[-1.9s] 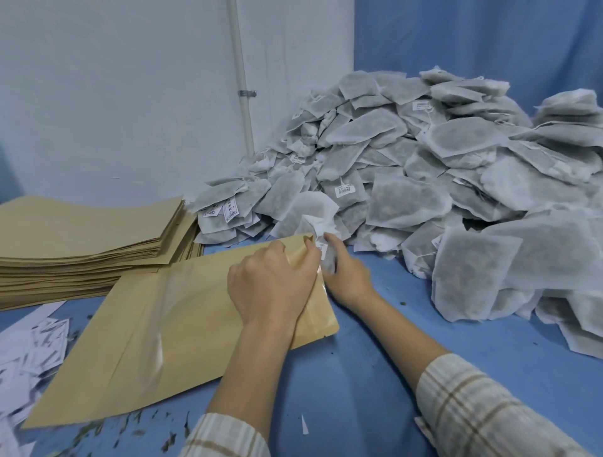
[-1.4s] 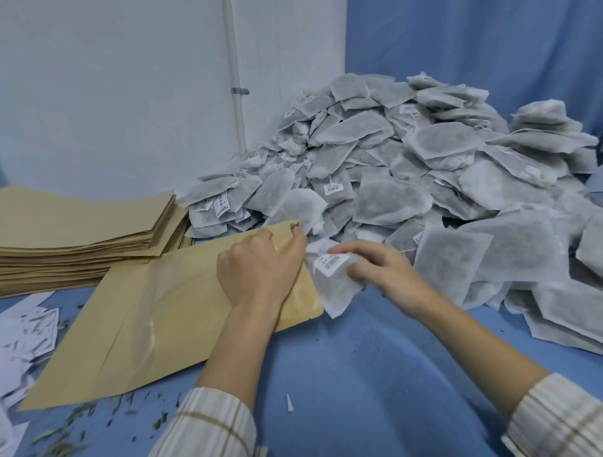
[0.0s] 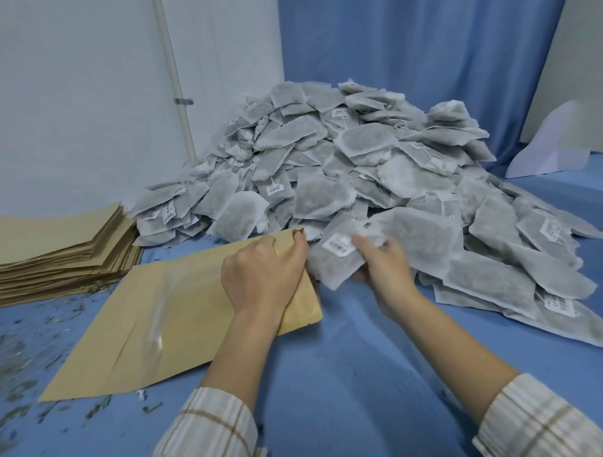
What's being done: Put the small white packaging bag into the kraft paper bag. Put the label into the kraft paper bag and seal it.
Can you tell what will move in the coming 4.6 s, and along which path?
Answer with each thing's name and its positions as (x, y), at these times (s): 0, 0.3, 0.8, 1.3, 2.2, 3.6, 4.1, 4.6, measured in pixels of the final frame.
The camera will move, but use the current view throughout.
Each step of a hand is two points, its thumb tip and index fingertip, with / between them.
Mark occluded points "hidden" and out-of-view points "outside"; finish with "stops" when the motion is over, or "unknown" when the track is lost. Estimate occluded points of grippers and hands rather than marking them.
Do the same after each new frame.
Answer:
kraft paper pouch with window: (188, 316) (200, 317) (201, 319) (202, 319) (191, 319) (234, 293) outside outside
small white sachet: (339, 251) (348, 234) (348, 234) (351, 246) (335, 265) hidden hidden hidden
left hand: (294, 230)/(278, 258) (308, 232)/(293, 252) (314, 243)/(295, 272) (313, 238)/(298, 255) (299, 234)/(285, 252) (339, 231)/(325, 250) (144, 227)/(131, 253) outside
right hand: (352, 235)/(351, 238) (291, 253)/(278, 267) (389, 263)/(390, 222) (365, 220)/(374, 209) (336, 288)/(335, 257) unknown

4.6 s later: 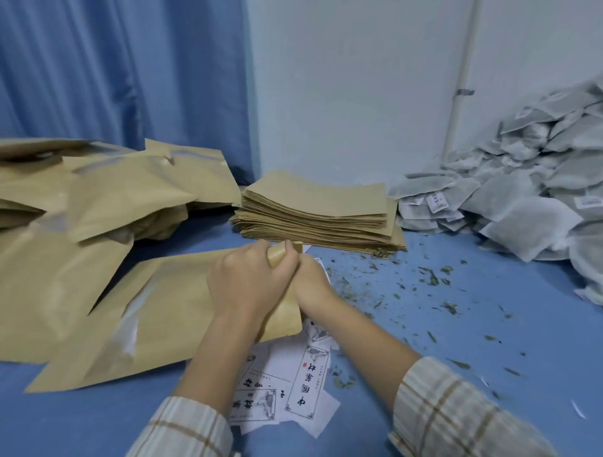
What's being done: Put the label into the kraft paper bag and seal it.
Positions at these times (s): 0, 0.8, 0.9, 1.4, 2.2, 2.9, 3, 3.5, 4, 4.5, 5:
kraft paper pouch with window: (174, 311) (165, 313) (166, 314) (180, 309) (252, 291) (310, 280) (316, 272) (362, 202) (500, 217) (549, 272) outside
white printed paper label: hidden (313, 301) (320, 296) (310, 260) hidden hidden hidden hidden hidden hidden hidden
left hand: (287, 237)/(270, 252) (272, 234)/(257, 249) (273, 234)/(258, 249) (291, 238)/(279, 248) (346, 263)/(339, 254) (379, 337)/(384, 252) (359, 292)/(379, 254) (343, 184)/(345, 159) (411, 75)/(416, 85) (481, 121)/(491, 124) (546, 83)/(549, 108)
right hand: (278, 260)/(268, 267) (298, 306)/(303, 288) (305, 292)/(321, 294) (308, 259)/(304, 256) (337, 269)/(342, 283) (408, 260)/(398, 246) (407, 257)/(397, 244) (461, 193)/(456, 177) outside outside (547, 61)/(596, 98)

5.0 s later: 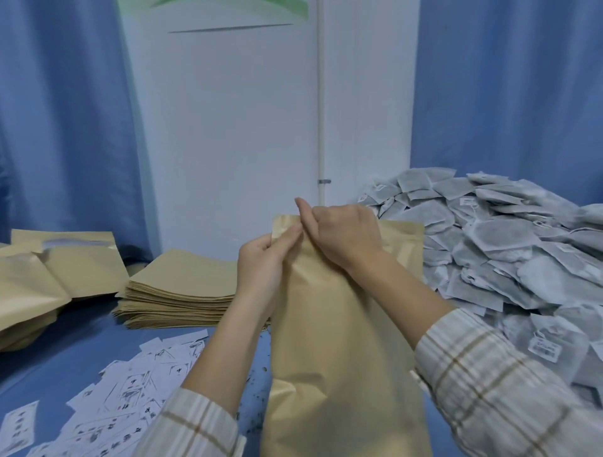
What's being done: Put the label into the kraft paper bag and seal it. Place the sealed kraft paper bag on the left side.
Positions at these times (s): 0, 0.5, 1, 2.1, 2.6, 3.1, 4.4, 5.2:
kraft paper pouch with window: (344, 335) (348, 342) (349, 341) (324, 344) (342, 345) (323, 325) (184, 284) outside
left hand: (300, 228)/(301, 245) (295, 225)/(299, 246) (286, 227)/(283, 247) (261, 229)/(261, 243) (275, 229)/(275, 252) (342, 274)/(329, 278) (156, 311)/(181, 304) (153, 315)/(168, 324)
right hand: (305, 210)/(330, 235) (292, 196)/(322, 229) (284, 207)/(305, 234) (341, 199)/(373, 231) (263, 195)/(288, 227) (365, 138)/(365, 194) (233, 300)/(224, 290) (196, 310)/(210, 287)

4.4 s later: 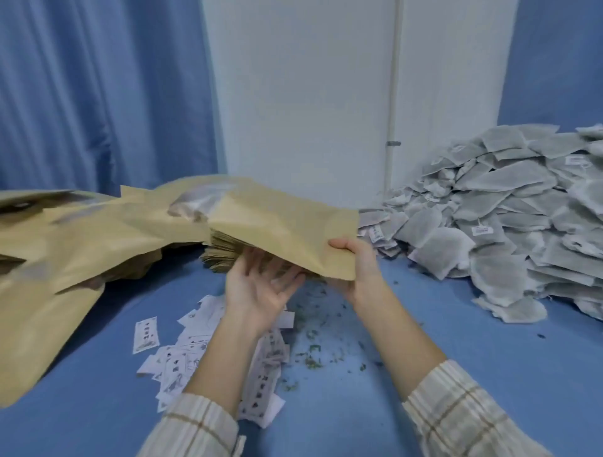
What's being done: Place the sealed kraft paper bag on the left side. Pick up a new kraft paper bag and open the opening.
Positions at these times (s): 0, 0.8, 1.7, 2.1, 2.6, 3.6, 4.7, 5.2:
kraft paper pouch with window: (273, 226) (40, 247) (40, 247) hidden hidden hidden hidden hidden
kraft paper pouch with window: hidden (266, 227) (278, 229) (367, 278) (363, 323) (355, 327) hidden (405, 325)
left hand: (255, 244)/(275, 241) (239, 258)/(249, 269) (243, 248)/(248, 220) (318, 315)/(336, 267) (426, 314)/(415, 302) (402, 330)/(401, 328) unknown
right hand: (321, 241)/(313, 231) (272, 260)/(283, 241) (316, 227)/(303, 233) (404, 267)/(399, 266) (407, 309)/(406, 312) (424, 324)/(434, 338) unknown

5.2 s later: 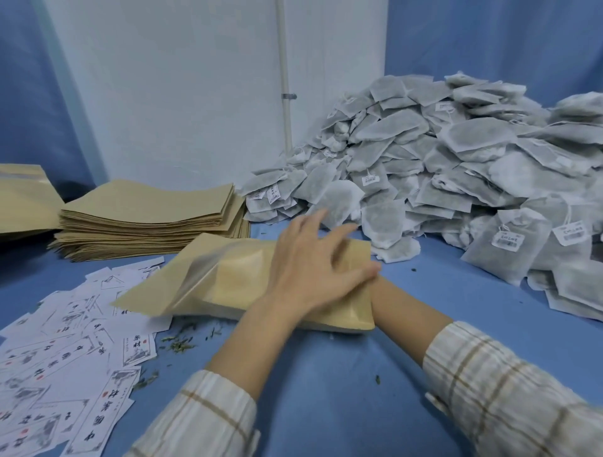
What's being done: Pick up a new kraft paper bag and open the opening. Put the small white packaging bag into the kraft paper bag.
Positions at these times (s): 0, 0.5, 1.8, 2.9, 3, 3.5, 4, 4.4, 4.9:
kraft paper pouch with window: (250, 281) (230, 285) (256, 272) (264, 272) (264, 273) (264, 272) (267, 278) (274, 274) (231, 279)
small white sachet: (383, 220) (383, 220) (391, 244) (405, 266) (425, 248) (378, 255) hidden hidden hidden
small white sachet: (399, 250) (399, 250) (364, 249) (376, 242) (379, 247) hidden hidden hidden hidden
left hand: (383, 261)/(360, 225) (334, 253)/(319, 216) (356, 252)/(342, 213) (362, 254)/(346, 213) (362, 253)/(346, 212) (363, 251)/(346, 210) (373, 265)/(363, 224) (377, 245)/(360, 211) (323, 224)/(300, 198)

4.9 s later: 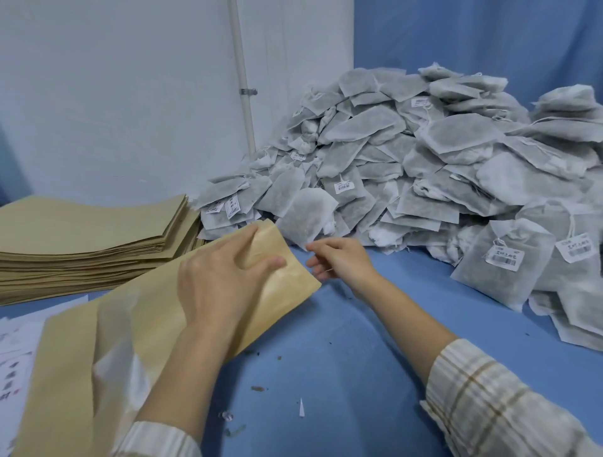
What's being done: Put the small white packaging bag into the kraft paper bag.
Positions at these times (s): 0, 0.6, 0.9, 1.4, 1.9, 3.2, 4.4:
kraft paper pouch with window: (160, 339) (137, 340) (134, 351) (135, 346) (142, 340) (124, 347) (107, 356)
small white sachet: (307, 216) (302, 213) (313, 232) (269, 236) hidden hidden hidden
small white sachet: hidden hidden hidden (309, 223) (309, 223) (289, 262) hidden
small white sachet: (281, 191) (281, 191) (281, 191) (281, 191) (281, 191) (281, 191) (270, 235)
left hand: (286, 251)/(256, 218) (262, 258)/(233, 230) (263, 261)/(235, 234) (266, 251)/(237, 224) (271, 265)/(248, 233) (258, 256)/(229, 228) (232, 252)/(204, 231)
right hand: (314, 248)/(305, 250) (311, 230)/(322, 214) (347, 234)/(341, 224) (298, 263)/(291, 252) (289, 252)/(278, 247) (297, 259)/(292, 251) (283, 219)/(306, 219)

